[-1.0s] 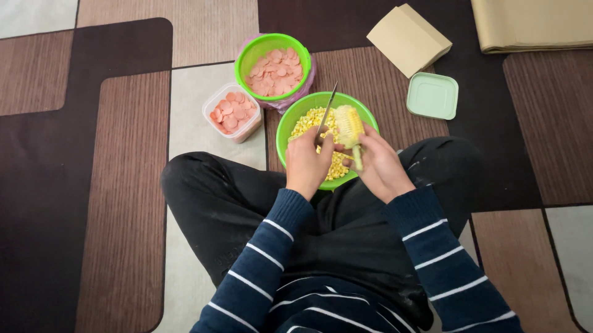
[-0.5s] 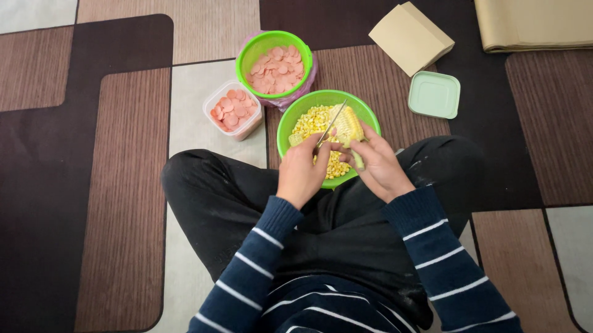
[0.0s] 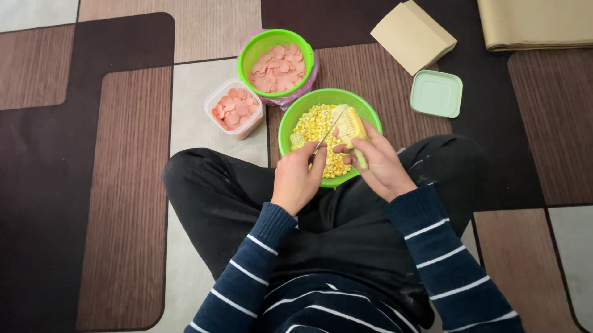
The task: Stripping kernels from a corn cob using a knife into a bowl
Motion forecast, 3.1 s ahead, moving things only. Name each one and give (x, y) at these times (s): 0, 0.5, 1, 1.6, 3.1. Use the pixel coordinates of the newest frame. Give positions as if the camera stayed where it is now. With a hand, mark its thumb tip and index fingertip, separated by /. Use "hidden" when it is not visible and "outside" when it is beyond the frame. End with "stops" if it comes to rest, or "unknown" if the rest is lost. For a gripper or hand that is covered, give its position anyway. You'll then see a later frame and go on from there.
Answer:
knife with wooden handle: (314, 152) (303, 168) (302, 169) (313, 174) (329, 136)
left hand: (324, 152)/(325, 147) (319, 165)/(318, 158) (313, 169)/(311, 169) (320, 173)/(320, 171) (335, 140)/(333, 144)
right hand: (351, 140)/(350, 116) (349, 144)/(350, 115) (346, 145)/(353, 113) (348, 143)/(361, 112) (340, 153)/(350, 115)

